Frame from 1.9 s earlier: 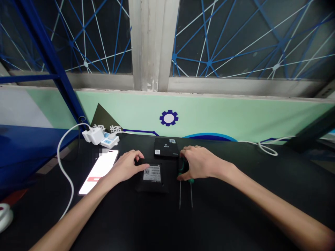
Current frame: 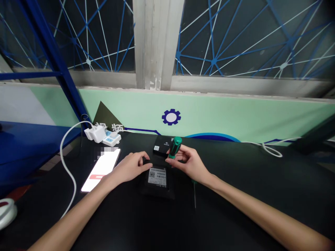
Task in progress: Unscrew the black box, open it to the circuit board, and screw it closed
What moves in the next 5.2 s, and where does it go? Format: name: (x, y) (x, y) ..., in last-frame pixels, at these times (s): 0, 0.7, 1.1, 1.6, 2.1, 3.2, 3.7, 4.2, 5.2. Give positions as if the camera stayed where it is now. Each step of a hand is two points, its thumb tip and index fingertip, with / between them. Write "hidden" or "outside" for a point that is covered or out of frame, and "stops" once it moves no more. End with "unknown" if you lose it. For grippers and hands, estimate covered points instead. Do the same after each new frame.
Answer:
right hand: (165, 163)/(168, 155) (166, 160)/(169, 162) (167, 160)/(167, 162) (165, 161)/(173, 162) (165, 161)/(169, 161) (165, 162)/(170, 160) (167, 159)/(169, 162) (165, 161)/(171, 160) (167, 159)/(170, 164)

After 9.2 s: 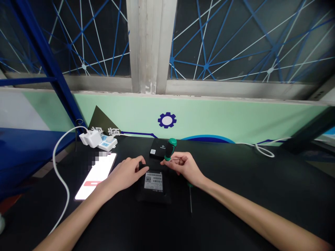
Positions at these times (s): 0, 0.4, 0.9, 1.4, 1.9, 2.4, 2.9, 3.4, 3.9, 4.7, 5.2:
green and black screwdriver: (168, 155) (170, 153) (179, 149) (177, 156) (176, 161) (179, 159) (181, 159) (187, 161) (190, 160) (174, 154) (170, 153)
left hand: (148, 167)/(145, 167) (148, 167)/(145, 167) (148, 167)/(144, 168) (148, 165)/(147, 162) (150, 164)/(149, 167) (148, 161)/(148, 159) (151, 170)/(141, 169) (146, 174)/(132, 182) (144, 174)/(133, 190) stops
right hand: (163, 163)/(165, 164) (165, 161)/(165, 164) (170, 153)/(167, 154) (168, 158)/(165, 159) (171, 154)/(161, 162) (175, 152)/(166, 159) (177, 152)/(170, 160) (181, 153)/(180, 166) (183, 150)/(184, 165) (166, 160)/(165, 159) (168, 158)/(167, 160)

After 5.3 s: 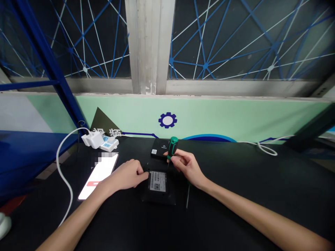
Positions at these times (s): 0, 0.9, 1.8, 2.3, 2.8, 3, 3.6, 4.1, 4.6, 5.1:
left hand: (148, 173)/(134, 187) (148, 170)/(136, 181) (152, 166)/(159, 155) (158, 166)/(162, 156) (156, 164)/(161, 155) (155, 163)/(160, 153) (153, 163)/(160, 155) (150, 159)/(153, 156) (146, 160)/(143, 168) (146, 160)/(144, 169)

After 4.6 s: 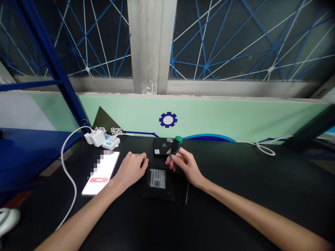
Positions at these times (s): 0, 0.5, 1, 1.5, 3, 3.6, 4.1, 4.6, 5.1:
right hand: (171, 155)/(167, 154) (167, 159)/(169, 154) (165, 164)/(168, 154) (164, 165)/(170, 162) (164, 164)/(172, 161) (164, 164)/(169, 162) (164, 163)/(169, 163) (163, 162)/(169, 162) (165, 160)/(167, 163)

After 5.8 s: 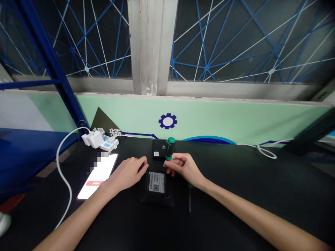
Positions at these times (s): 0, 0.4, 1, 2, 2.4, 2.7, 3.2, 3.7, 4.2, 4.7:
green and black screwdriver: (169, 154) (170, 152) (170, 153) (173, 157) (172, 155) (172, 155) (172, 155) (173, 154) (171, 154) (177, 150)
right hand: (164, 165)/(166, 167) (164, 164)/(165, 166) (164, 163)/(167, 165) (163, 167)/(168, 166) (164, 166)/(171, 167) (166, 165)/(168, 167) (165, 165)/(168, 165) (163, 166)/(166, 165) (165, 165)/(167, 166) (170, 158)/(170, 160)

